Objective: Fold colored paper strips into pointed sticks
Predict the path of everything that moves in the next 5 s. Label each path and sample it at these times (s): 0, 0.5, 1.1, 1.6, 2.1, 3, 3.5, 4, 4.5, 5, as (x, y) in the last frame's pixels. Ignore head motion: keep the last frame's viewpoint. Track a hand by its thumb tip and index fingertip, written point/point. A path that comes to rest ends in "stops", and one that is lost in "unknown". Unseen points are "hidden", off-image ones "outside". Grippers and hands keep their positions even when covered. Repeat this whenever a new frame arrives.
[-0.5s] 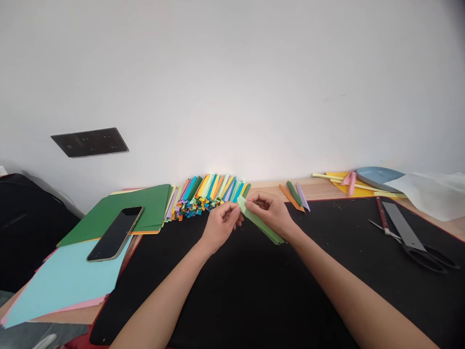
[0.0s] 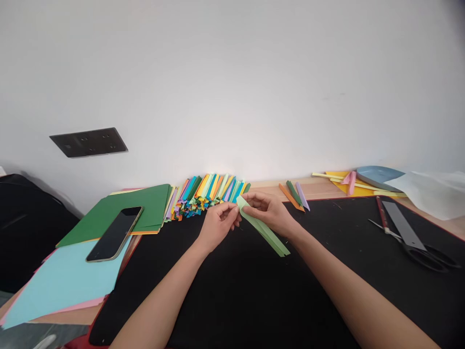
light green paper strip: (264, 230) (266, 233) (264, 243) (259, 239) (242, 235) (238, 231) (238, 231) (238, 230) (237, 235) (234, 238)
left hand: (242, 208)/(242, 218) (243, 209)/(243, 220) (246, 212)/(246, 221) (245, 211)/(245, 221) (241, 206)/(251, 224) (243, 209)/(248, 232) stops

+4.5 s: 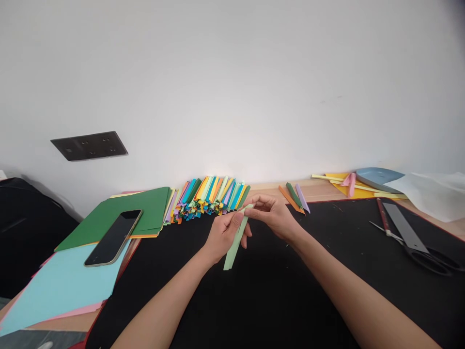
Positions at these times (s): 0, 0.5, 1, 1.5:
right hand: (245, 213)/(245, 207) (245, 210)/(242, 207) (245, 204)/(242, 204) (246, 204)/(239, 218)

